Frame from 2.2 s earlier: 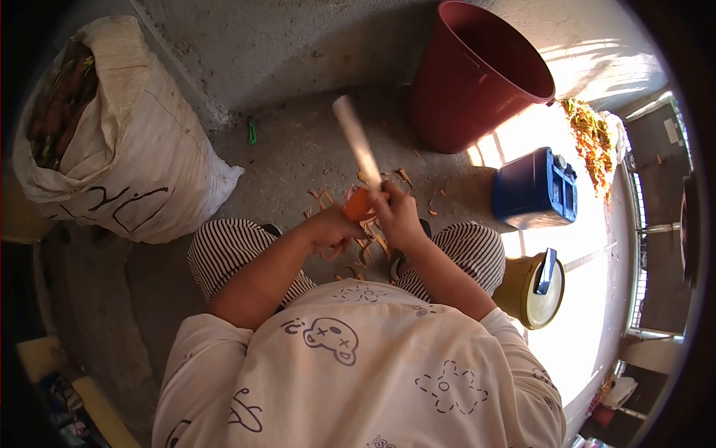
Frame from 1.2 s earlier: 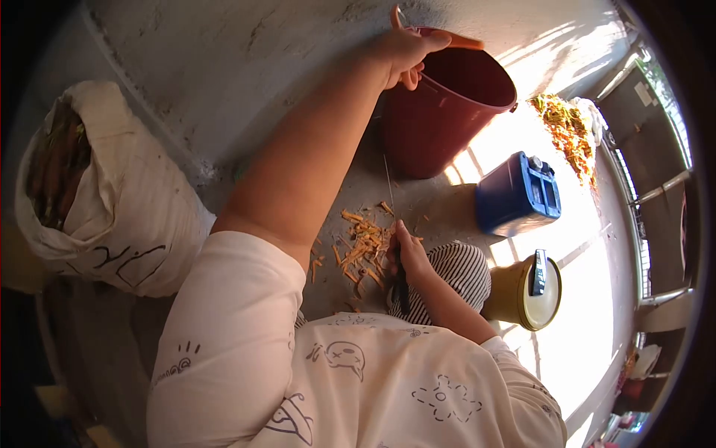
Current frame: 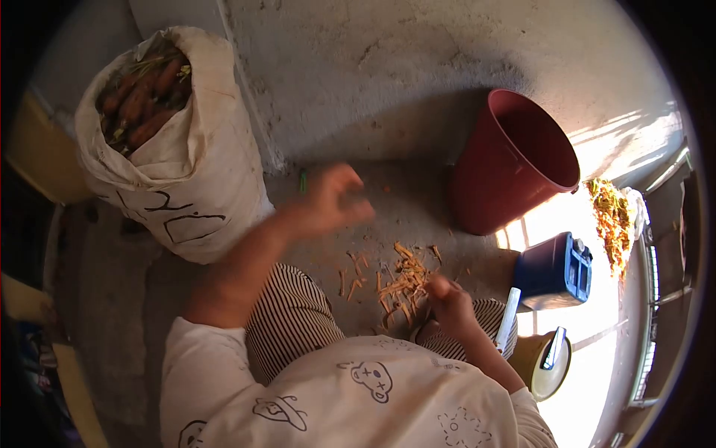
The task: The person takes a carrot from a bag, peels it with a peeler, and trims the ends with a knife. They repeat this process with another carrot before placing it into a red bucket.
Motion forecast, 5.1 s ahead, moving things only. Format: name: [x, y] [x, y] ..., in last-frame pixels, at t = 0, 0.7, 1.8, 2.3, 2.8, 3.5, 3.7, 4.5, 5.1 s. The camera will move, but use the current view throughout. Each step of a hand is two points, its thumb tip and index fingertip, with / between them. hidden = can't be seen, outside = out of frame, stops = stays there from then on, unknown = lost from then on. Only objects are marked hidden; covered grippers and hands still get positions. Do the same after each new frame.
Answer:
thick carrot with green stem: hidden hidden [167, 30] [399, 273] [408, 292] [390, 296] [389, 290] [398, 291] [396, 294]
pink peeler: [439, 288] hidden hidden [481, 271] [455, 265] [481, 254] [463, 250] [457, 258] [466, 254]
left hand: [357, 209]/[346, 189] [175, 56]/[172, 53] [190, 31]/[167, 22] [399, 248]/[410, 265] [409, 270]/[423, 285] [392, 276]/[407, 287] [390, 270]/[401, 283] [394, 271]/[412, 285] [395, 274]/[407, 289]

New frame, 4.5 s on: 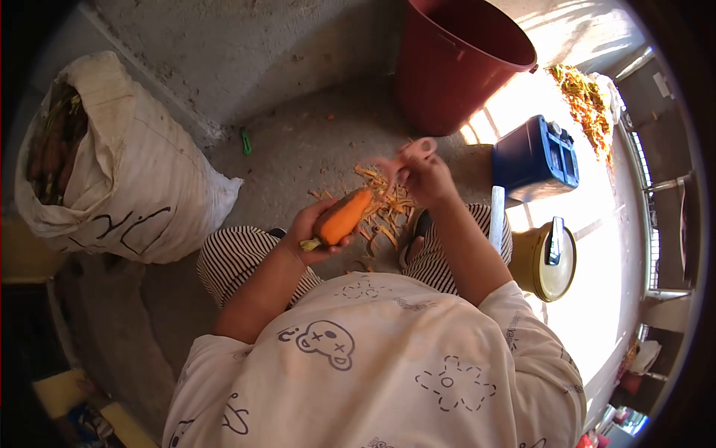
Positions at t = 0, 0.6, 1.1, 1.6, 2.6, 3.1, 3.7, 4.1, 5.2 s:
thick carrot with green stem: [343, 217] [346, 222] [349, 223] [343, 221] [348, 224] [347, 226] [349, 225] [344, 223] [348, 231]
right hand: [403, 156]/[400, 155] [412, 146]/[412, 145] [405, 151]/[404, 152] [412, 146]/[412, 147] [408, 151]/[407, 151] [412, 149]/[411, 149] [414, 150]/[410, 150] stops

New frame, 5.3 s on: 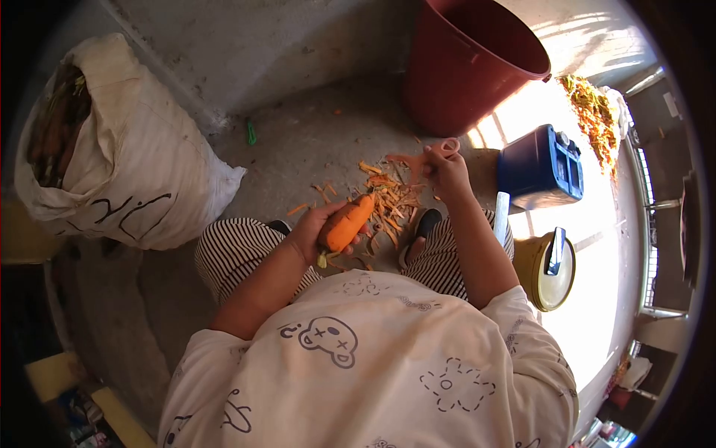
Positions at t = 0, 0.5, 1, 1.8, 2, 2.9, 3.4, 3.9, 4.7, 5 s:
pink peeler: [422, 160] [391, 174] [372, 193] [390, 185] [418, 162] [418, 164] [362, 208] [392, 177] [376, 196] [409, 171]
right hand: [423, 149]/[421, 152] [395, 164]/[393, 161] [389, 170]/[385, 167] [411, 162]/[408, 161] [427, 151]/[426, 150] [419, 155]/[416, 154] [368, 191]/[366, 189] [391, 170]/[390, 168] [392, 175]/[385, 176] [415, 161]/[409, 161]

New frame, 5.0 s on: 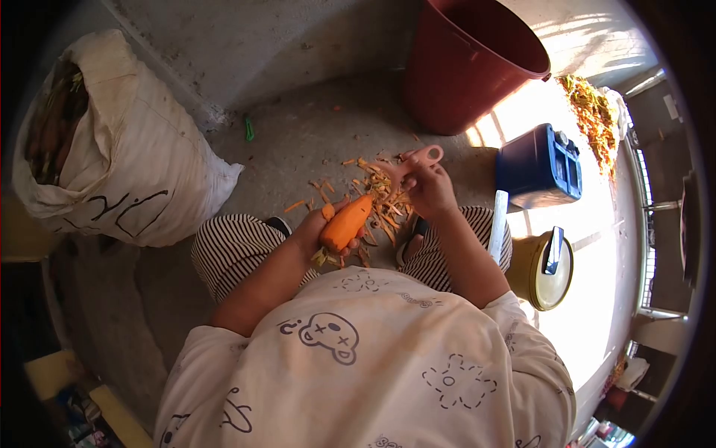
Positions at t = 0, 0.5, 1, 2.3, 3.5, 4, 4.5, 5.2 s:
thick carrot with green stem: [347, 223] [348, 231] [347, 227] [349, 210] [349, 210] [345, 191] [345, 189] [359, 184]
broad-bladed knife: [498, 230] [498, 230] [498, 230] [495, 238] [358, 152] [349, 159] [348, 159] [380, 144]
pink peeler: [407, 168] [391, 182] [360, 204] [337, 193] [340, 169] hidden hidden [306, 164]
left hand: [341, 198]/[363, 214] [349, 202]/[368, 215] [344, 196]/[362, 204] [361, 210]/[369, 203] [367, 200]/[373, 194] [335, 162]/[353, 166] [328, 164]/[348, 166] [362, 195]/[347, 171]
right hand: [413, 159]/[408, 158] [407, 164]/[400, 166] [368, 189]/[363, 188] [476, 266]/[501, 241] [371, 192]/[395, 194] [359, 215]/[390, 191] [355, 210]/[388, 188] [383, 172]/[385, 188]

